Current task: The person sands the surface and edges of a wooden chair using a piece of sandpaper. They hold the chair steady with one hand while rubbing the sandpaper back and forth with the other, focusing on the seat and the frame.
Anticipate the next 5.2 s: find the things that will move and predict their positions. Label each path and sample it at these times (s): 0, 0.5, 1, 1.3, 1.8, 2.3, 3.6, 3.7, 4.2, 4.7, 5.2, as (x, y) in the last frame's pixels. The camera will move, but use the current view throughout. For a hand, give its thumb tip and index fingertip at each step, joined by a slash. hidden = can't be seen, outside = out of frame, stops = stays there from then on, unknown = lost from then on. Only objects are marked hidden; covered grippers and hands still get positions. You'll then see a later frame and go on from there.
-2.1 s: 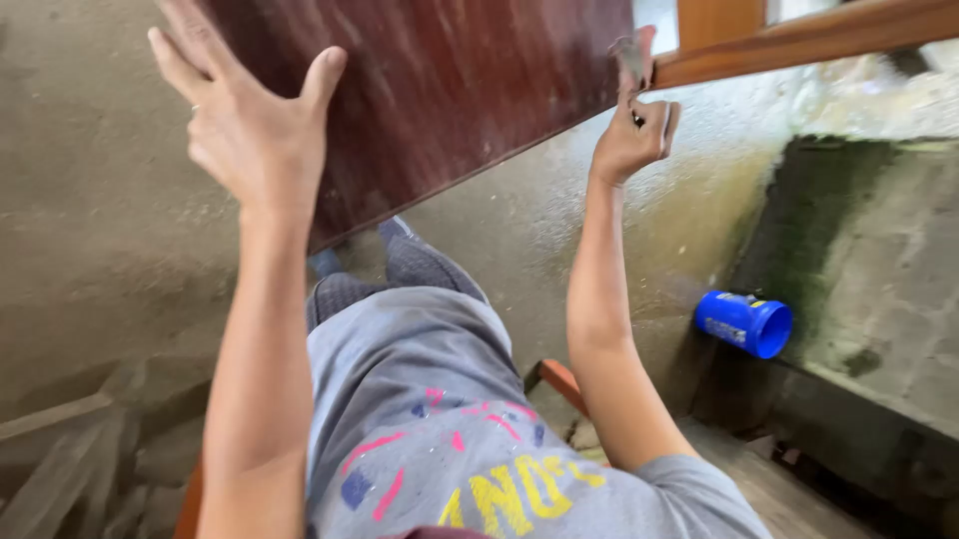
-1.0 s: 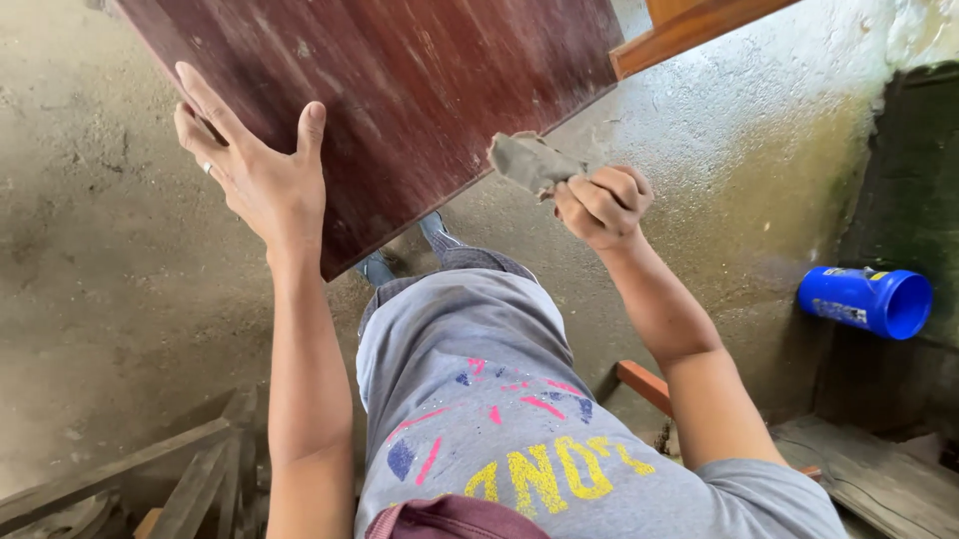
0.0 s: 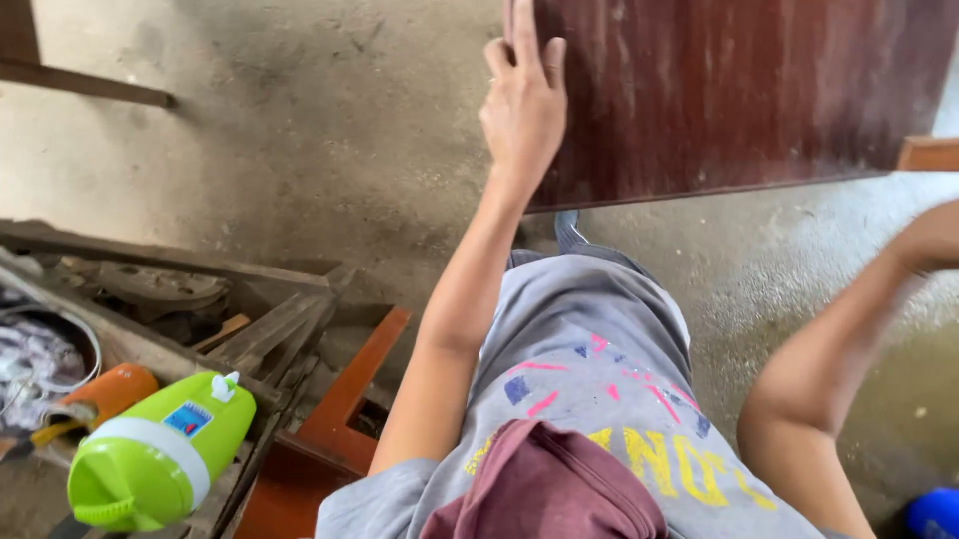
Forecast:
worn grey and pink sandpaper piece: (933, 138) (940, 152) (649, 256) (671, 255) (693, 228) (600, 217) (917, 212) (788, 201) (942, 200) (809, 205) (682, 223)
left hand: (561, 44)/outside (556, 52)/(517, 9) (684, 254)/(689, 240) (688, 241)/(688, 211) (711, 226)/(737, 186) (804, 152)/(831, 137) (821, 155)/(874, 149) (855, 139)/(915, 136) (883, 139)/(940, 124) (873, 138)/(938, 128) (880, 153)/(943, 142)

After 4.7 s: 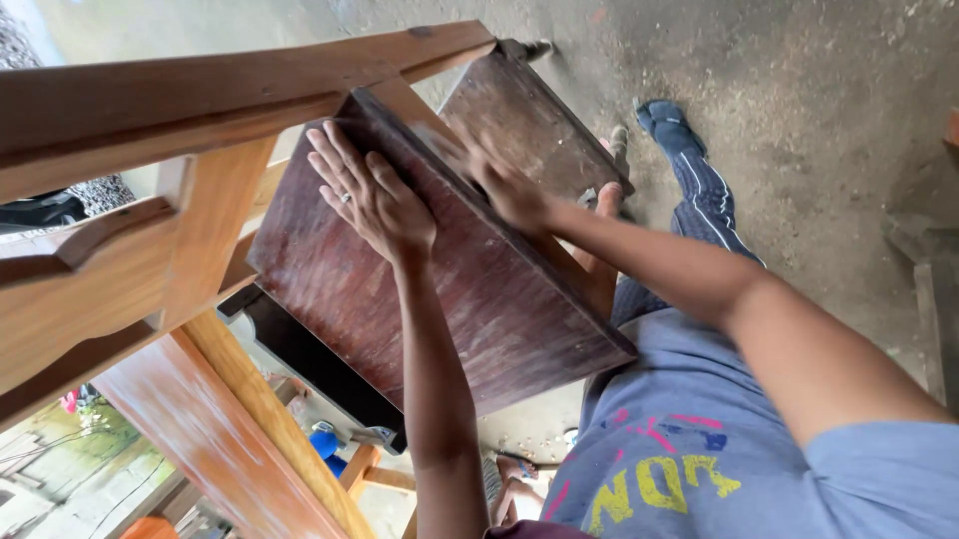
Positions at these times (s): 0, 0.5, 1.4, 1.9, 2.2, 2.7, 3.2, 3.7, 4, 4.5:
worn grey and pink sandpaper piece: (439, 144) (544, 242) (384, 84) (503, 179) (420, 90) (435, 111) (595, 287) (595, 276) (599, 278) (608, 215)
left hand: (370, 157)/(324, 126) (369, 153)/(324, 122) (389, 155)/(346, 121) (389, 152)/(347, 119) (393, 150)/(346, 119) (386, 149)/(341, 118) (382, 147)/(342, 115) (379, 146)/(335, 119) (379, 143)/(342, 112) (373, 146)/(334, 122)
right hand: (469, 159)/(442, 117) (583, 293)/(541, 249) (429, 100)/(371, 80) (544, 215)/(499, 190) (431, 122)/(416, 97) (435, 127)/(421, 114) (637, 326)/(598, 305) (630, 309)/(604, 288) (634, 305)/(608, 282) (626, 236)/(603, 220)

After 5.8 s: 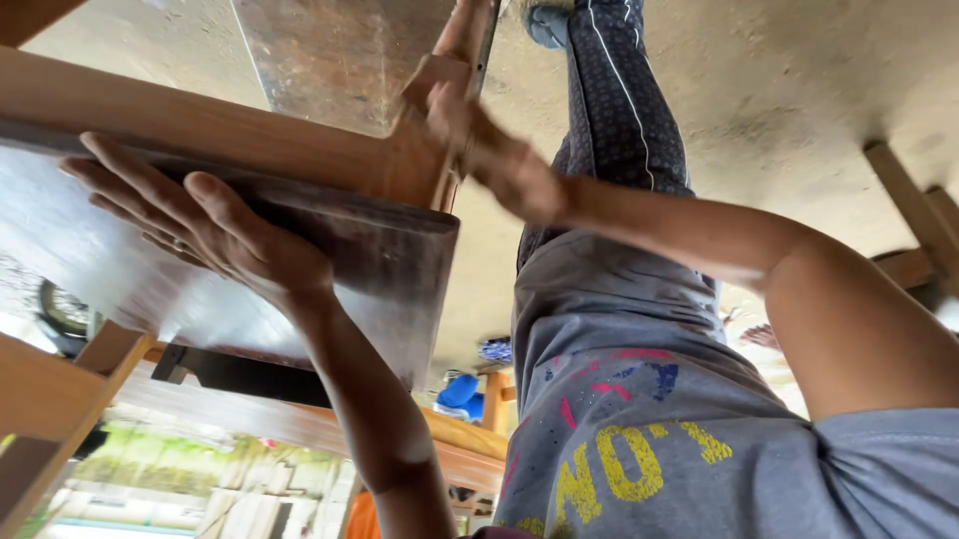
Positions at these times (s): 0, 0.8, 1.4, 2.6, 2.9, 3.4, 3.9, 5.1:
worn grey and pink sandpaper piece: (435, 105) (402, 143) (445, 117) (455, 146) (428, 152) (405, 124) (468, 9) hidden
left hand: (183, 180)/(88, 147) (183, 190)/(92, 152) (181, 195)/(97, 156) (188, 198)/(103, 163) (184, 194)/(98, 158) (201, 203)/(109, 160) (250, 208)/(175, 205) (455, 257)/(436, 263)
right hand: (490, 145)/(444, 109) (451, 190)/(427, 152) (461, 179)/(446, 133) (467, 204)/(461, 130) (461, 267)/(435, 191) (462, 222)/(439, 139) (477, 22)/(463, 16) (391, 418)/(383, 410)

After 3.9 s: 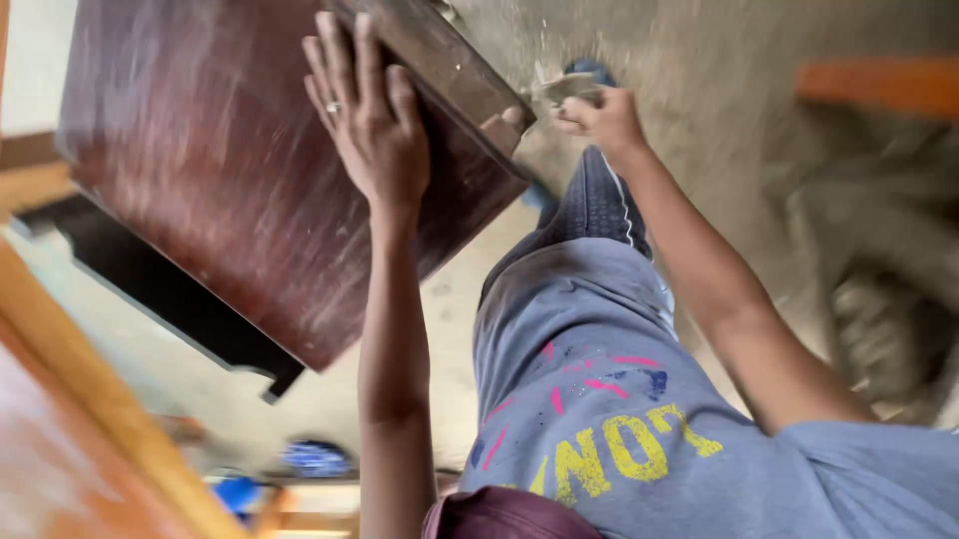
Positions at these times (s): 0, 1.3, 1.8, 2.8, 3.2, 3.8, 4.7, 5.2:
worn grey and pink sandpaper piece: (566, 93) hidden (357, 287) hidden hidden hidden hidden (396, 314)
left hand: (394, 69)/(361, 21) (479, 215)/(452, 217) (394, 284)/(360, 262) (381, 279)/(357, 290) (386, 312)/(359, 313) (382, 282)/(366, 296) (378, 333)/(348, 281) (368, 338)/(359, 310)
right hand: (567, 102)/(560, 94) (288, 343)/(277, 336) (307, 320)/(272, 318) (306, 302)/(272, 295) (308, 301)/(275, 301) (316, 310)/(309, 281) (316, 323)/(291, 327) (320, 324)/(290, 331)

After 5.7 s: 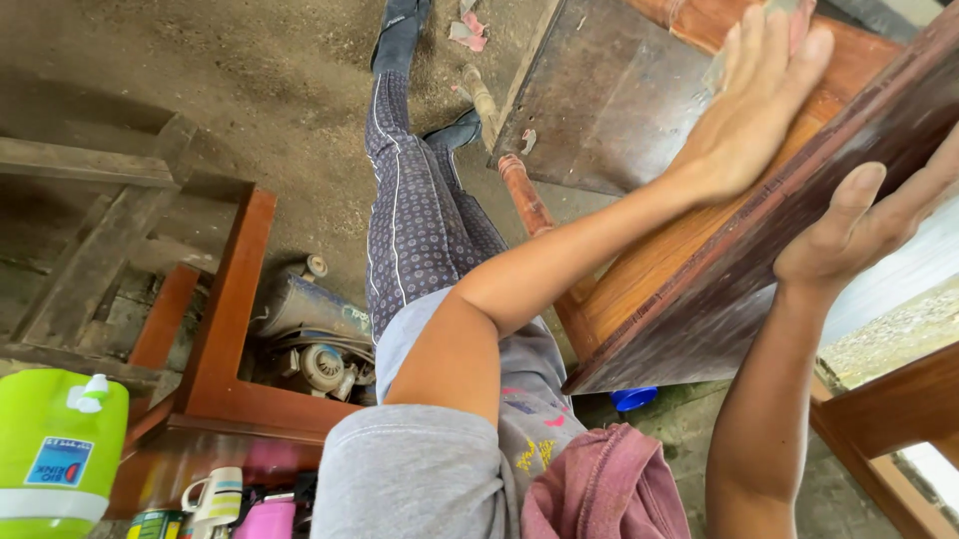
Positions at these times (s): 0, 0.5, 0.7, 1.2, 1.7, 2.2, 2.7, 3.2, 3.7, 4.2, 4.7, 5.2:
worn grey and pink sandpaper piece: (767, 27) (707, 49) (682, 39) hidden hidden hidden (718, 9) (673, 39) (680, 25) (734, 8) outside outside
left hand: (817, 35)/outside (804, 5)/(814, 7) (806, 7)/outside (806, 10)/outside (817, 27)/outside outside (767, 14)/(758, 46) outside outside outside/(821, 6) outside/(878, 23) outside/(889, 25)
right hand: (883, 169)/outside (878, 167)/outside (879, 168)/outside (884, 167)/outside (892, 161)/outside (887, 173)/outside (880, 176)/outside (885, 177)/outside (882, 174)/outside (893, 169)/outside (908, 166)/outside (913, 171)/outside

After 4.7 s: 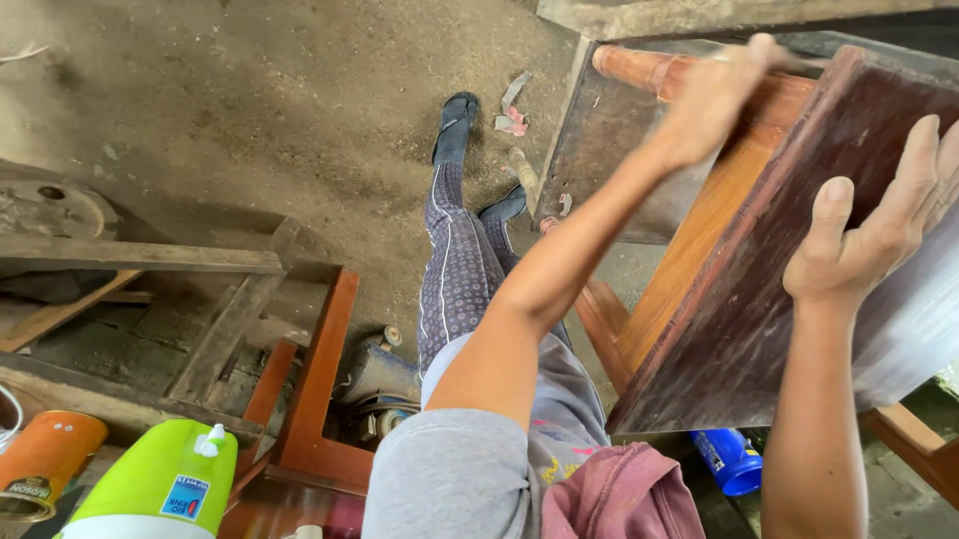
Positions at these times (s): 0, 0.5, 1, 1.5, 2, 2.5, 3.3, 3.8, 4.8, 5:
worn grey and pink sandpaper piece: (730, 55) (734, 57) (741, 64) (748, 72) (747, 63) (734, 76) (716, 95) (684, 80) (678, 86) (689, 83)
left hand: (760, 39)/(813, 69) (795, 27)/(829, 68) (774, 22)/(822, 78) (832, 43)/(815, 120) (800, 42)/(857, 105) (786, 59)/(841, 78) (743, 119)/(750, 103) (695, 82)/(694, 75) (707, 58)/(698, 56) (702, 85)/(697, 67)
right hand: (846, 180)/(931, 124) (850, 184)/(939, 130) (858, 185)/(942, 129) (855, 191)/(928, 134) (854, 183)/(935, 129) (854, 183)/(929, 132) (849, 181)/(927, 130) (858, 179)/(937, 127) (897, 172)/outside (885, 167)/(958, 117)

